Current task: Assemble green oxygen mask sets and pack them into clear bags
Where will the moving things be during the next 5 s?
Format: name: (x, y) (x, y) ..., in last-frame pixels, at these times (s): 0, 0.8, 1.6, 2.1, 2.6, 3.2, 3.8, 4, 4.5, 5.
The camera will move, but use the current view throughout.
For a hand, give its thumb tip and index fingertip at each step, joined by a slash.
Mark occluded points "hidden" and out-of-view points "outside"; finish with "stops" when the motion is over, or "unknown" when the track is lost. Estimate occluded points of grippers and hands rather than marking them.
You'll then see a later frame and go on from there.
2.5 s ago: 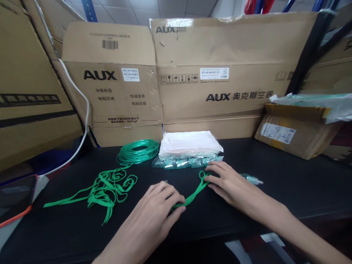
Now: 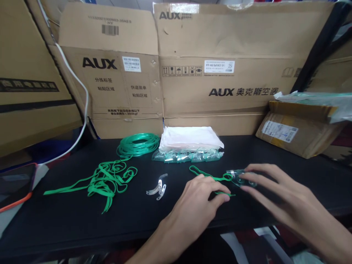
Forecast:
green elastic strap: (212, 177) (209, 180) (202, 178) (203, 181) (205, 183) (207, 180) (209, 192) (208, 197) (209, 200) (212, 191)
clear green oxygen mask: (241, 177) (243, 169) (223, 175) (221, 178) (218, 176) (220, 172) (220, 177) (219, 178) (219, 179) (220, 186)
left hand: (229, 197)/(232, 196) (216, 185)/(219, 185) (211, 180)/(215, 178) (214, 184)/(217, 183) (216, 188)/(218, 184) (202, 184)/(203, 185) (209, 192)/(204, 195) (211, 190)/(214, 183) (223, 190)/(220, 189) (222, 195)/(216, 189)
right hand: (247, 189)/(238, 179) (243, 174)/(240, 161) (225, 178)/(222, 167) (224, 180)/(224, 168) (221, 186)/(217, 187) (223, 180)/(222, 182) (219, 183)/(217, 187) (219, 184)/(217, 187) (222, 187)/(219, 187) (225, 185)/(224, 185)

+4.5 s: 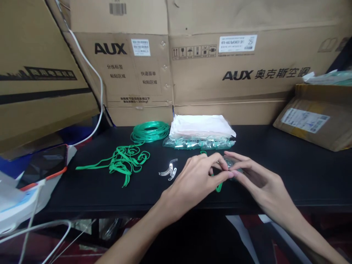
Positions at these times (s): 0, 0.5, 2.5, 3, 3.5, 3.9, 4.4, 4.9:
green elastic strap: (218, 183) (222, 175) (227, 162) (229, 160) (238, 161) (240, 187) (222, 176) (218, 174)
clear green oxygen mask: (230, 166) (230, 171) (254, 163) (256, 161) (271, 150) (258, 175) (235, 172) (235, 183)
right hand: (234, 172)/(230, 172) (237, 171)/(236, 171) (247, 162)/(242, 161) (246, 161)/(241, 154) (264, 154)/(257, 150) (253, 179)/(240, 172) (230, 176)/(217, 174) (226, 189)/(214, 185)

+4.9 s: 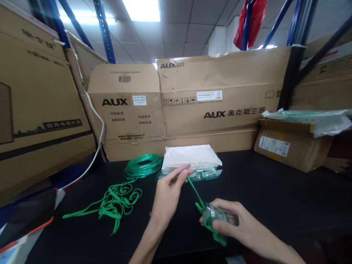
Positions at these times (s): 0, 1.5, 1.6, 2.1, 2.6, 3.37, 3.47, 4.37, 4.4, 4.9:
green elastic strap: (205, 210) (203, 197) (205, 200) (211, 207) (210, 199) (211, 197) (211, 198) (218, 194) (218, 194) (216, 200)
clear green oxygen mask: (219, 217) (213, 193) (214, 197) (221, 201) (221, 201) (217, 203) (218, 204) (214, 202) (214, 202) (223, 192)
left hand: (188, 170)/(190, 165) (202, 188)/(206, 189) (204, 190)/(208, 189) (211, 193)/(215, 192) (221, 202)/(223, 191) (217, 199)/(220, 193) (217, 199)/(221, 192) (215, 200)/(219, 194) (215, 200)/(219, 193) (218, 200)/(219, 188)
right hand: (210, 224)/(204, 222) (211, 199)/(210, 187) (212, 201)/(211, 190) (223, 197)/(216, 194) (220, 198)/(219, 198) (226, 189)/(227, 192) (223, 192)/(225, 192) (248, 182)/(248, 186) (249, 181)/(249, 186) (224, 190)/(223, 178)

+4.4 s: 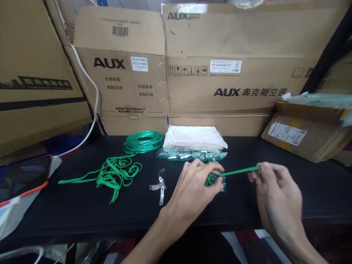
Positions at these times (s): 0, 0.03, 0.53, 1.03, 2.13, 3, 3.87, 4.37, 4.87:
green elastic strap: (223, 175) (223, 174) (221, 180) (212, 184) (194, 196) (194, 196) (248, 165) (232, 177) (256, 176)
clear green oxygen mask: (218, 182) (218, 182) (230, 172) (232, 171) (220, 182) (221, 182) (274, 161) (237, 160) (268, 151)
coiled green oxygen tube: hidden hidden hidden hidden hidden (143, 100) (210, 182) (214, 193) (212, 196)
left hand: (219, 180)/(225, 174) (219, 180)/(225, 174) (223, 180)/(226, 168) (198, 190)/(199, 189) unknown
right hand: (261, 164)/(258, 169) (263, 164)/(260, 169) (232, 171)/(229, 159) (234, 176)/(230, 163) (218, 188)/(212, 171) (219, 188)/(212, 171) (272, 165)/(271, 154) (235, 162)/(229, 155) (251, 151)/(254, 144)

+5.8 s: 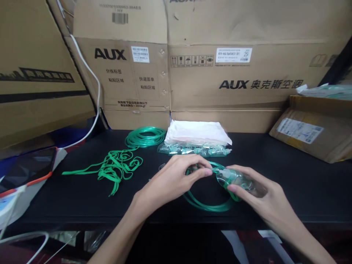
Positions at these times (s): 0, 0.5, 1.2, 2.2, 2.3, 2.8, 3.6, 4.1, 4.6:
green elastic strap: (233, 194) (233, 196) (236, 200) (231, 197) (231, 198) (232, 199) (232, 201) (233, 201) (215, 190)
clear green oxygen mask: (237, 180) (237, 184) (236, 187) (230, 183) (230, 184) (231, 183) (231, 186) (230, 186) (212, 178)
coiled green oxygen tube: (210, 188) (211, 190) (213, 188) (212, 189) (213, 187) (214, 187) (213, 186) (211, 186) (200, 182)
left hand: (212, 171)/(213, 173) (215, 175)/(213, 174) (215, 180)/(214, 176) (205, 174)/(209, 179) (205, 174)/(209, 180) (210, 174)/(212, 178) (206, 175)/(212, 182) (208, 177)/(212, 183) (193, 178)/(195, 180)
right hand: (227, 185)/(226, 171) (226, 187)/(224, 173) (228, 188)/(223, 173) (220, 187)/(217, 171) (220, 187)/(217, 173) (222, 183)/(219, 176) (221, 189)/(218, 177) (220, 189)/(217, 177) (206, 181)/(200, 173)

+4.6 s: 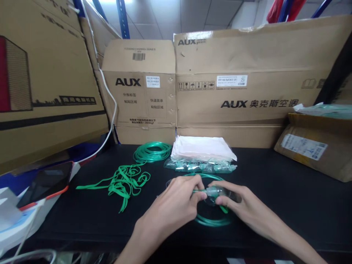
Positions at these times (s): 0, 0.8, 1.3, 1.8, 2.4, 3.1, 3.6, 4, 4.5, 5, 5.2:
green elastic strap: (224, 208) (234, 215) (235, 212) (235, 216) (235, 217) (234, 184) (230, 185) (237, 216) (236, 213) (239, 214) (239, 216)
clear green oxygen mask: (220, 195) (230, 197) (232, 196) (232, 199) (233, 201) (229, 202) (233, 198) stops
coiled green oxygen tube: (209, 199) (213, 200) (215, 202) (215, 202) (216, 203) (210, 200) (212, 200) stops
left hand: (202, 194)/(204, 197) (210, 189)/(213, 193) (213, 189)/(214, 190) (209, 189)/(214, 193) (209, 191)/(212, 198) (207, 203)/(212, 204) (203, 196)/(212, 201) (211, 192)/(217, 191) (216, 189)/(222, 188) (216, 186)/(219, 188) (217, 186)/(218, 191)
right hand: (214, 198)/(208, 190) (221, 197)/(215, 195) (223, 196)/(220, 191) (224, 198)/(220, 196) (224, 202)/(218, 191) (222, 209)/(215, 194) (224, 206)/(220, 188) (226, 198)/(223, 191) (228, 195)/(225, 188) (228, 194)/(228, 197) (229, 195)/(229, 198)

